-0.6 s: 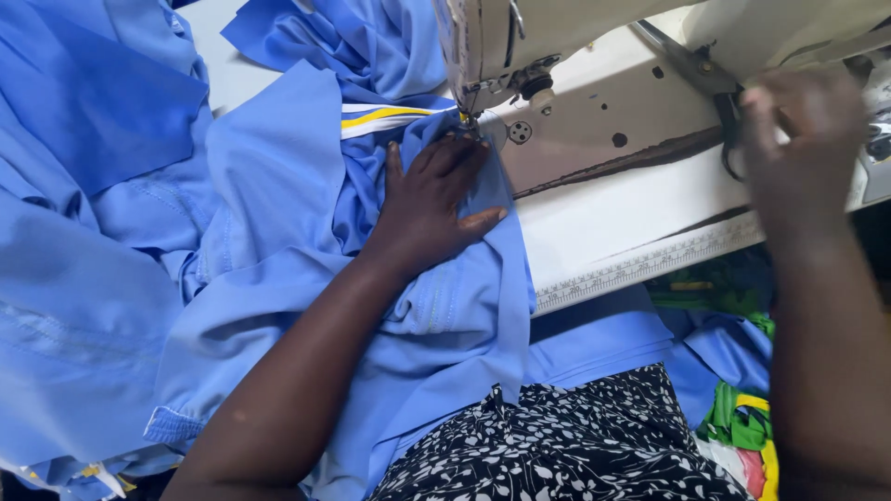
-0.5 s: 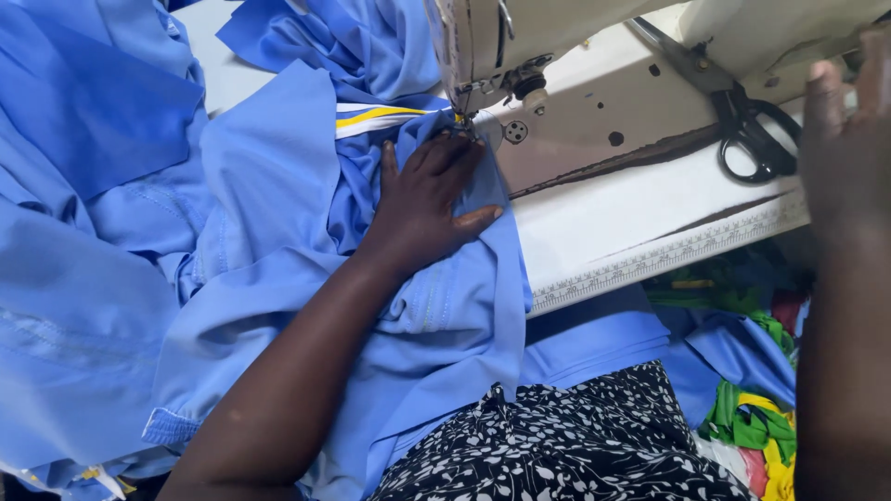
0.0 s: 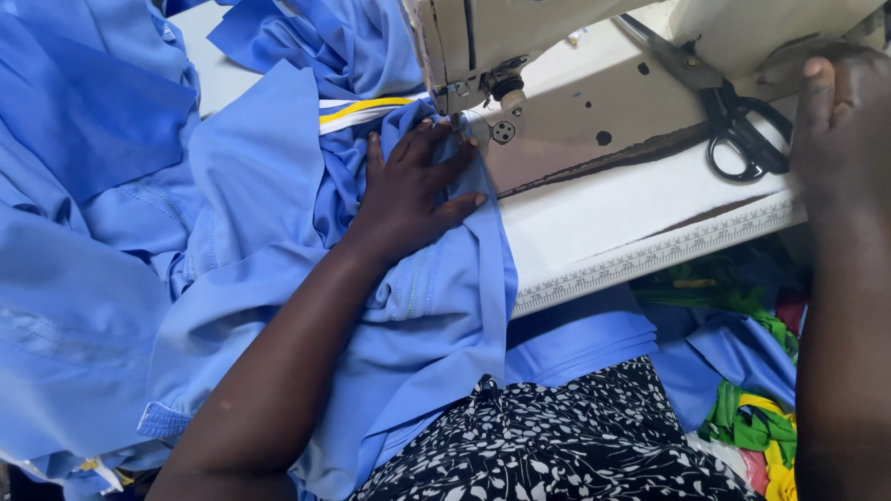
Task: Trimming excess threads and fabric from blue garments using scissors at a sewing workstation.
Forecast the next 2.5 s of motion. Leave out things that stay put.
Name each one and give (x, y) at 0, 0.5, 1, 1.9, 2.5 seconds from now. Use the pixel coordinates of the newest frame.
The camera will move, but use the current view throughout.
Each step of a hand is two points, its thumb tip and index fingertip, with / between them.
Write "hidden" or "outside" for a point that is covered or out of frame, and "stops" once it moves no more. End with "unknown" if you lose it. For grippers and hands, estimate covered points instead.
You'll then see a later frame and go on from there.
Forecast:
light blue garment with elastic waistband: (390, 278) (388, 280) (328, 312) (358, 333) (379, 332)
left hand: (476, 203)/(477, 149) (468, 206)/(473, 167) (363, 316)/(356, 292) (395, 369)/(400, 342) (409, 306)/(407, 260)
right hand: (825, 62)/(830, 96) (765, 114)/(773, 84) (442, 388)/(440, 380) (501, 377)/(491, 363) (517, 379)/(507, 386)

